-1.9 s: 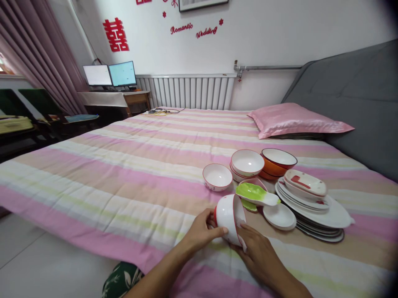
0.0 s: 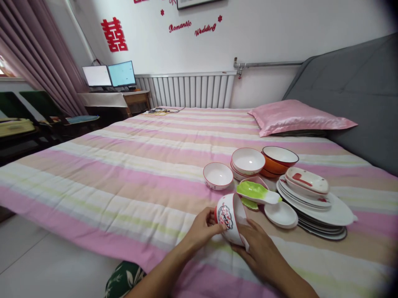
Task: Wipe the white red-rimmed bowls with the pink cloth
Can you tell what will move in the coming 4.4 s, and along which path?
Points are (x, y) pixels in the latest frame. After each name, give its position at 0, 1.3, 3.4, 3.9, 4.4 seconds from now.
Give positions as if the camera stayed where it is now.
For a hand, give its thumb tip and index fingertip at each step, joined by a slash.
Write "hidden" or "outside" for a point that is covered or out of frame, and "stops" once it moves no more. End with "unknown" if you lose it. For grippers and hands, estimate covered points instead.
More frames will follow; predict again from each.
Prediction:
pink cloth: (244, 237) (248, 236) (236, 229) (232, 230) (237, 237)
right hand: (236, 246)/(227, 231) (231, 239)/(230, 238) (227, 248)/(226, 219) (222, 257)/(218, 214) (241, 245)/(235, 245)

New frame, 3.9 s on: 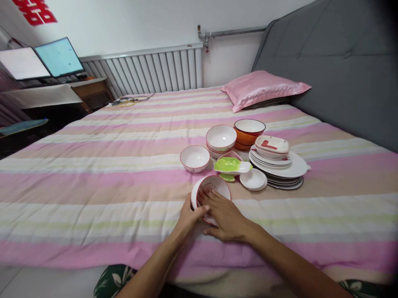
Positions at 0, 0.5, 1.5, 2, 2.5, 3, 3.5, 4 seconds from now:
white red-rimmed bowl with floral print: (210, 196) (209, 195) (213, 214) (214, 214) (217, 213) (219, 210) (219, 210) (215, 217)
pink cloth: (210, 209) (212, 215) (213, 206) (219, 209) (225, 198) (231, 191) (236, 190) (224, 213)
right hand: (204, 235)/(196, 198) (216, 220)/(211, 223) (222, 215)/(203, 204) (229, 211)/(205, 204) (226, 201)/(211, 190) (226, 199)/(215, 186) (230, 201)/(217, 185) (226, 204)/(213, 195)

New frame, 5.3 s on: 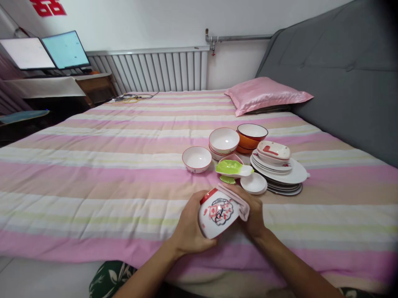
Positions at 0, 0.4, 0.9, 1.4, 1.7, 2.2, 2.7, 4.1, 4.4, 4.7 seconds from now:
pink cloth: (237, 201) (226, 209) (230, 204) (235, 194) (237, 202) (227, 210) (234, 200) (235, 198) (237, 193) (233, 201)
left hand: (217, 232)/(213, 194) (227, 236)/(210, 191) (217, 227)/(210, 193) (215, 229)/(210, 193) (214, 230)/(209, 194) (222, 233)/(209, 194) (214, 230)/(208, 194) (216, 230)/(209, 192) (217, 233)/(208, 193) (223, 235)/(205, 191)

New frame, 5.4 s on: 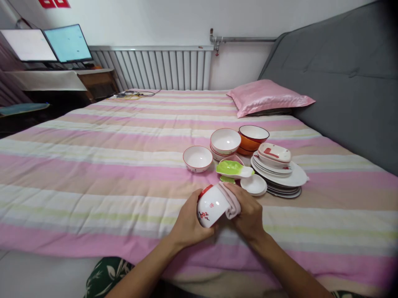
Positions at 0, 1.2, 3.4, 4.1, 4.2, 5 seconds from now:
white red-rimmed bowl with floral print: (214, 206) (203, 194) hidden (213, 208) stops
pink cloth: (231, 201) (230, 195) (215, 226) (234, 193) (234, 193) (212, 221)
left hand: (213, 225)/(211, 191) (198, 196)/(197, 188) unknown
right hand: (226, 203)/(225, 185) (225, 197)/(232, 178) (225, 245)/(203, 210) (233, 193)/(226, 189) (237, 193)/(233, 184) (201, 246)/(196, 214)

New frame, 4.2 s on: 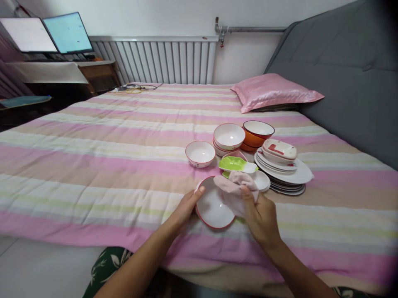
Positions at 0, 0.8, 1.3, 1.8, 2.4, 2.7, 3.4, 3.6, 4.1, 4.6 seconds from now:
white red-rimmed bowl with floral print: (215, 203) (217, 202) (216, 201) (219, 193) (216, 194) (217, 193) (216, 195) (216, 195) (217, 191) (217, 195)
pink cloth: (238, 188) (214, 215) (221, 213) (222, 208) (221, 208) (223, 205) (215, 209) (218, 207) (222, 204) (219, 208)
right hand: (241, 188)/(236, 179) (202, 239)/(198, 208) (223, 224)/(203, 211) (214, 214)/(216, 215) (221, 219)/(208, 204) (228, 218)/(212, 201) (214, 221)/(207, 211) (225, 214)/(212, 201) (216, 212)/(221, 214) (211, 219)/(215, 220)

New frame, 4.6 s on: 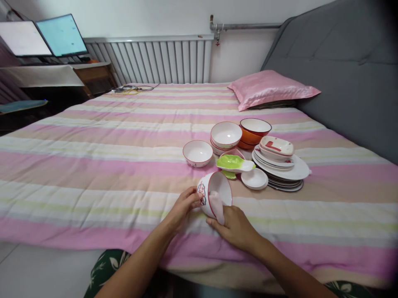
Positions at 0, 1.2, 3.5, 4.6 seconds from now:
pink cloth: (217, 207) (219, 204) (216, 199) (216, 199)
right hand: (209, 218)/(213, 219) (212, 217)/(216, 214) (215, 215)/(213, 202) (215, 215)/(213, 203)

